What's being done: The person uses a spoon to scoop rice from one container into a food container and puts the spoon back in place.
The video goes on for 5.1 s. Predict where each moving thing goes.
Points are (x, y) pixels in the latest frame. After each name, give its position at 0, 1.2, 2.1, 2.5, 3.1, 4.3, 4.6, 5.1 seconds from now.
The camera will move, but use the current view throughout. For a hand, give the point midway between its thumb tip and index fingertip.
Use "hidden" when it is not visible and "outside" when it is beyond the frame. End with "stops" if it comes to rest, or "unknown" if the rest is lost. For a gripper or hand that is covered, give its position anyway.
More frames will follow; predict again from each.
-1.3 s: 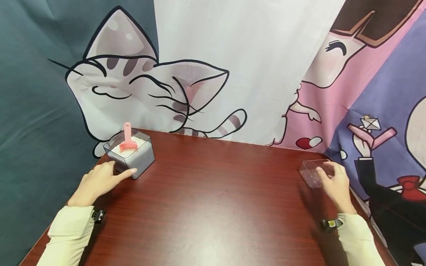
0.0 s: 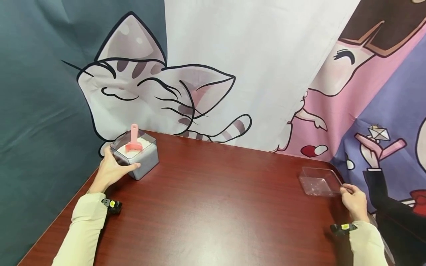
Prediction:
tall square container of rice: (136, 157) (175, 168) (191, 178) (196, 178) stops
shallow clear food container: (320, 182) (277, 190) (262, 188) (264, 189) stops
pink plastic scoop: (134, 143) (173, 153) (192, 164) (197, 164) (200, 164) (200, 163) (208, 156) (210, 163)
left hand: (120, 154) (162, 161) (177, 169) (182, 168) (186, 168) (184, 158) stops
right hand: (343, 187) (297, 199) (281, 194) (281, 194) (283, 182) (202, 151) (217, 146) (221, 152)

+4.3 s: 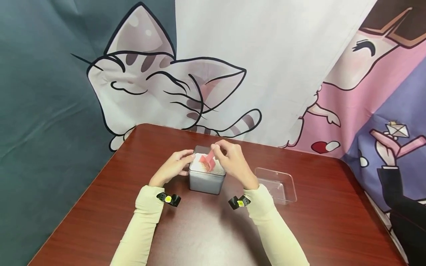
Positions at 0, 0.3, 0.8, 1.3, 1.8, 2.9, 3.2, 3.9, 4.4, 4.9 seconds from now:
pink plastic scoop: (209, 159) (218, 152) (220, 159) (220, 161) (220, 163) stops
right hand: (212, 147) (228, 142) (232, 148) (236, 153) (234, 154) (235, 158) (236, 158) (237, 160) (238, 163) (232, 162)

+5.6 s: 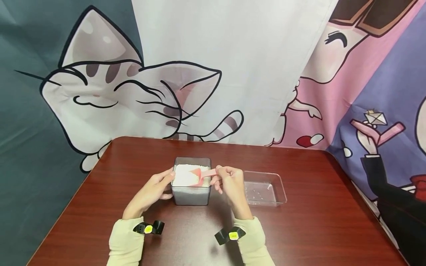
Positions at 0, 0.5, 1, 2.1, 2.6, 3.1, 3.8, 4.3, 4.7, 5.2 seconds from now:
pink plastic scoop: (201, 174) (201, 174) (201, 173) (200, 172) (202, 171) (206, 168) (223, 166) (238, 166) (254, 167) (271, 174)
right hand: (214, 172) (217, 171) (218, 169) (221, 168) (223, 167) (229, 166) (249, 164) (265, 164) (282, 167) (299, 175)

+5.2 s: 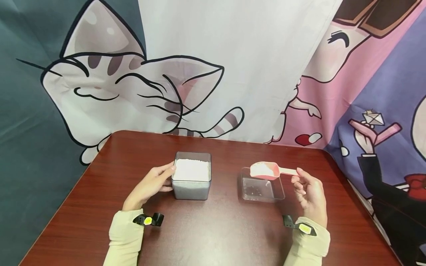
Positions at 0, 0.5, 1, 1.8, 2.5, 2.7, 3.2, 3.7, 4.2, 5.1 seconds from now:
pink plastic scoop: (271, 171) (272, 175) (273, 178) (274, 178) (271, 179) (271, 181) (271, 177) (266, 169) (248, 160) (215, 166)
right hand: (298, 172) (299, 175) (298, 176) (297, 176) (284, 175) (281, 176) (285, 173) (290, 166) (273, 162) (238, 162)

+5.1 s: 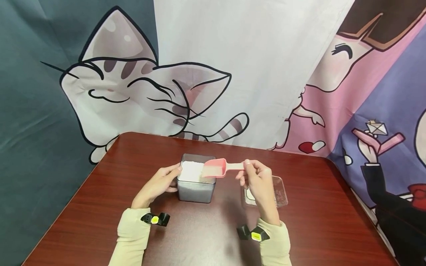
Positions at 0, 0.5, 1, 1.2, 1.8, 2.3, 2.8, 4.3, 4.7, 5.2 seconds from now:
pink plastic scoop: (220, 168) (210, 172) (207, 173) (205, 173) (202, 174) (201, 174) (201, 175) (207, 172) (209, 172) (217, 169)
right hand: (243, 165) (226, 166) (220, 168) (218, 169) (215, 173) (212, 174) (216, 173) (227, 171) (230, 170) (240, 168)

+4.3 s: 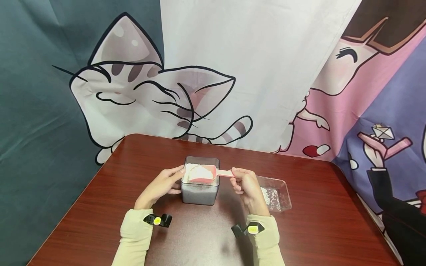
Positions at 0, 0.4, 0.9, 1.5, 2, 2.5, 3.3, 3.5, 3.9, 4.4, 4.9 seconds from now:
pink plastic scoop: (210, 174) (212, 173) (220, 171) (232, 172) (248, 172) (262, 176) (275, 180) (275, 180) (276, 183) stops
right hand: (231, 173) (233, 173) (243, 170) (256, 172) (271, 173) (288, 181) (301, 186) (302, 186) (302, 187) (299, 187) (299, 186)

